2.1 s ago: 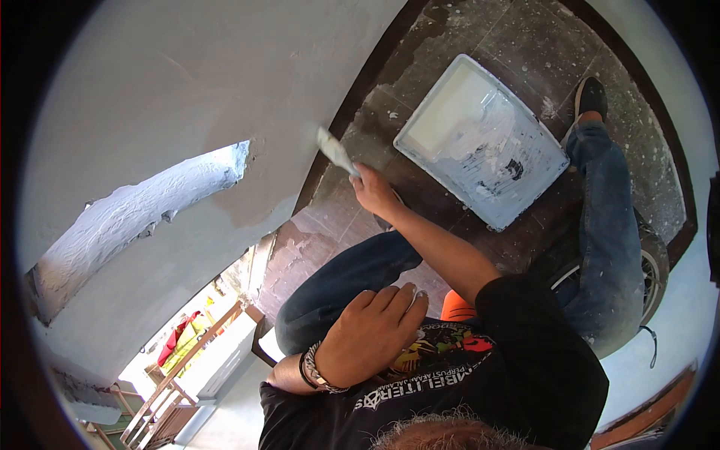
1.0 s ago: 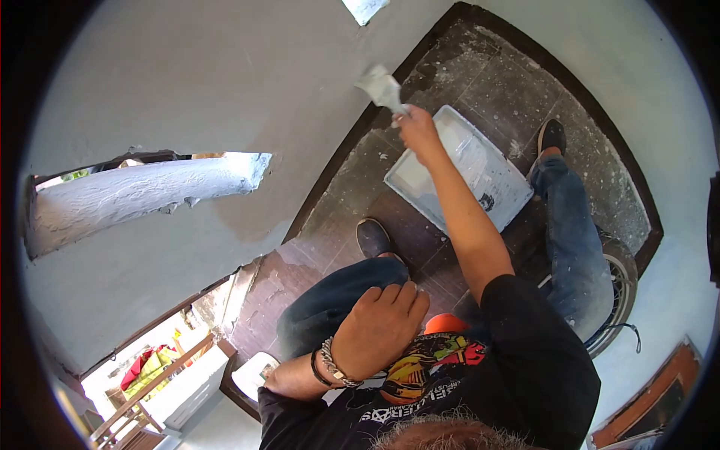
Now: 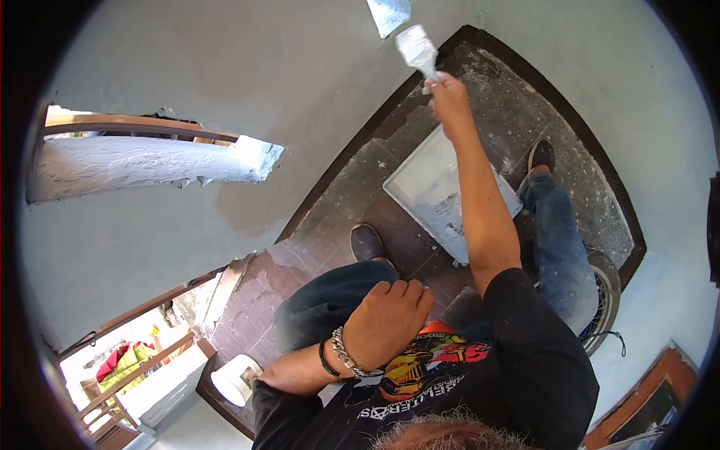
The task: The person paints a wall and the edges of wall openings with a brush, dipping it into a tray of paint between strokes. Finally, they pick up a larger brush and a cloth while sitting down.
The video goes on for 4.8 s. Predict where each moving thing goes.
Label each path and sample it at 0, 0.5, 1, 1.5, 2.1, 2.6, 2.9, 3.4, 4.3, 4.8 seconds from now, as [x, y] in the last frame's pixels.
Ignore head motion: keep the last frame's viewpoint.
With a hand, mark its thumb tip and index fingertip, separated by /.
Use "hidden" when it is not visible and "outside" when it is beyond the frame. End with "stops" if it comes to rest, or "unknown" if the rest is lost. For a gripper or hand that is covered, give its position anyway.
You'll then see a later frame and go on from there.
paint-covered wide paintbrush: [420, 53] [409, 66] [437, 45] [421, 66] [416, 54] [420, 59] [413, 60] [414, 55] [403, 70] [387, 67]
right hand: [427, 81]/[423, 83] [416, 82]/[413, 89] [443, 78]/[448, 72] [430, 88]/[437, 77] [416, 79]/[425, 71] [424, 88]/[432, 78] [425, 88]/[433, 78] [421, 84]/[429, 77] [413, 96]/[421, 90] [401, 96]/[407, 86]

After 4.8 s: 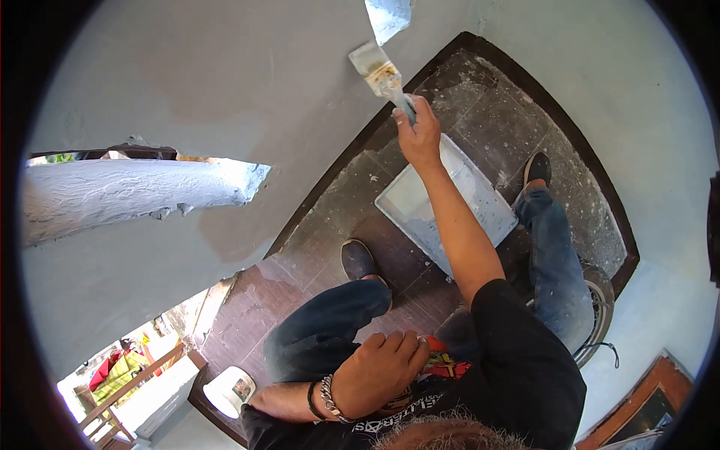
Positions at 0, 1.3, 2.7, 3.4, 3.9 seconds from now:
paint-covered wide paintbrush: [384, 79] [386, 95] outside hidden hidden
left hand: [408, 366]/[422, 345] [411, 364]/[423, 340] [408, 333]/[403, 313] [424, 333]/[422, 318] [417, 331]/[413, 318]
right hand: [398, 111]/[405, 100] [399, 120]/[404, 112] outside outside unknown

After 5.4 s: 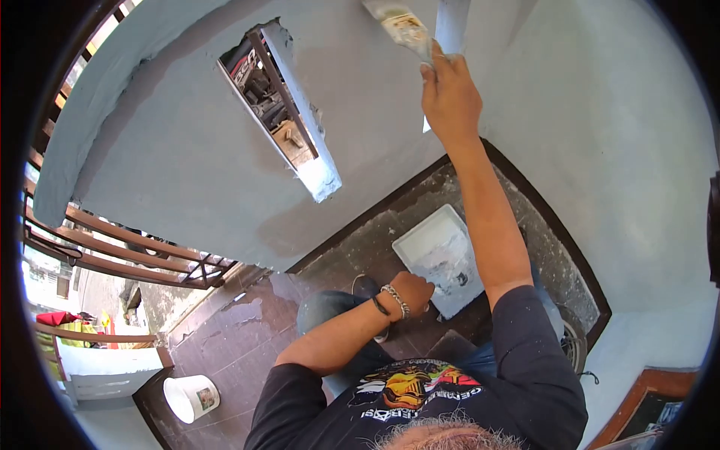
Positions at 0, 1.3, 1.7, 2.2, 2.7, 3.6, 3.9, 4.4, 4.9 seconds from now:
paint-covered wide paintbrush: [405, 28] [394, 71] [399, 80] [384, 99] [371, 99] [400, 188] [394, 138] [421, 171] [419, 162]
left hand: [423, 307]/[421, 294] [420, 313]/[419, 297] [418, 314]/[416, 298] [419, 311]/[418, 294] [420, 314]/[419, 296] [418, 315]/[419, 298] [422, 318]/[425, 301] [426, 310]/[437, 285] [429, 306]/[440, 288]
right hand: [423, 75]/[427, 48] [410, 112]/[417, 87] [413, 122]/[421, 96] [406, 135]/[407, 111] [397, 127]/[388, 135] [408, 199]/[407, 202] [409, 166]/[403, 171] [431, 191]/[425, 194] [425, 180]/[418, 184]

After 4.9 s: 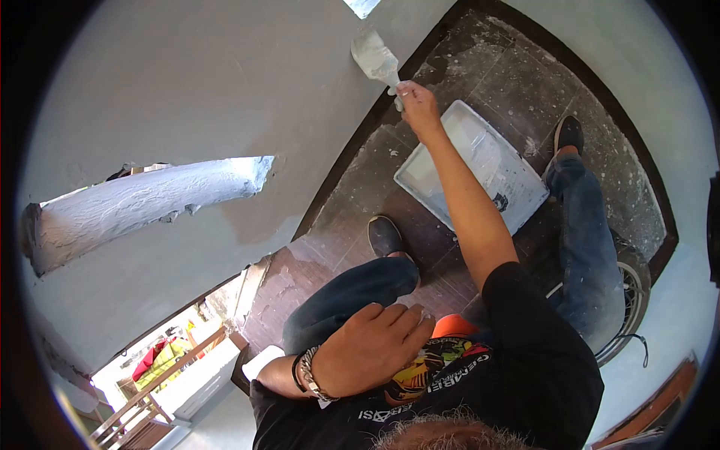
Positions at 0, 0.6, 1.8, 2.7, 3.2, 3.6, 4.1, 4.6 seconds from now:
paint-covered wide paintbrush: [380, 63] [357, 105] [392, 106] [390, 124] [381, 126] [355, 181] [383, 125] [401, 103]
left hand: [407, 352]/[424, 323] [406, 343]/[422, 318] stops
right hand: [400, 87]/[393, 95] [380, 136]/[383, 127] [397, 129]/[402, 126] [398, 149]/[400, 148] [389, 149]/[392, 146] [372, 185]/[376, 186] [402, 133]/[405, 138] [419, 112]/[418, 118]

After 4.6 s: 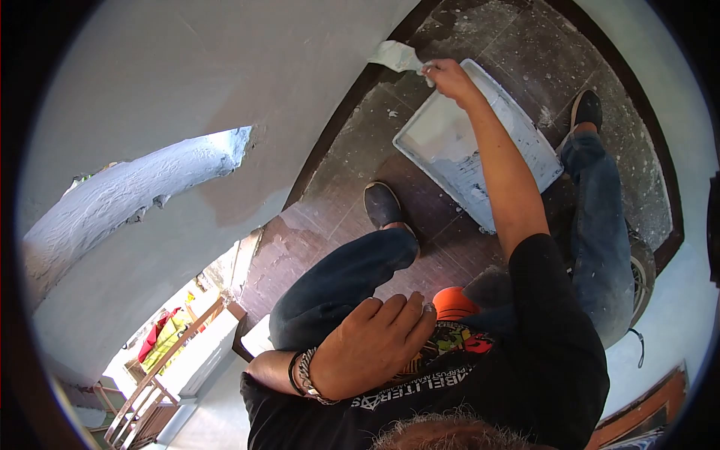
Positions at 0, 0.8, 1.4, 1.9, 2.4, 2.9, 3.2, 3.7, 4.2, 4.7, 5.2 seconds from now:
paint-covered wide paintbrush: [402, 58] [356, 180] [650, 390] [599, 380] [607, 378] [700, 251] [583, 312] [508, 397] [526, 403] [551, 411] [504, 414]
flat gray-purple panel: hidden hidden [567, 333] [567, 333] [567, 333] [567, 333] [567, 333] [567, 333] [567, 333] [563, 312] [566, 288]
left hand: [407, 342]/[425, 313] [424, 336]/[432, 319] [466, 352]/[472, 331] [521, 405]/[527, 393] [520, 414]/[526, 400] [532, 383]/[542, 348] [494, 380]/[509, 348] [428, 390]/[440, 364] [443, 392]/[450, 375] [450, 399]/[458, 382] [430, 397]/[437, 378]
right hand: [422, 70]/[421, 76] [380, 196]/[384, 186] [616, 400]/[625, 390] [549, 398]/[548, 391] [654, 348]/[659, 323] [599, 222]/[604, 210] [613, 228]/[616, 217] [615, 320]/[625, 314] [552, 328]/[569, 317] [578, 340]/[585, 337] [595, 330]/[599, 329]

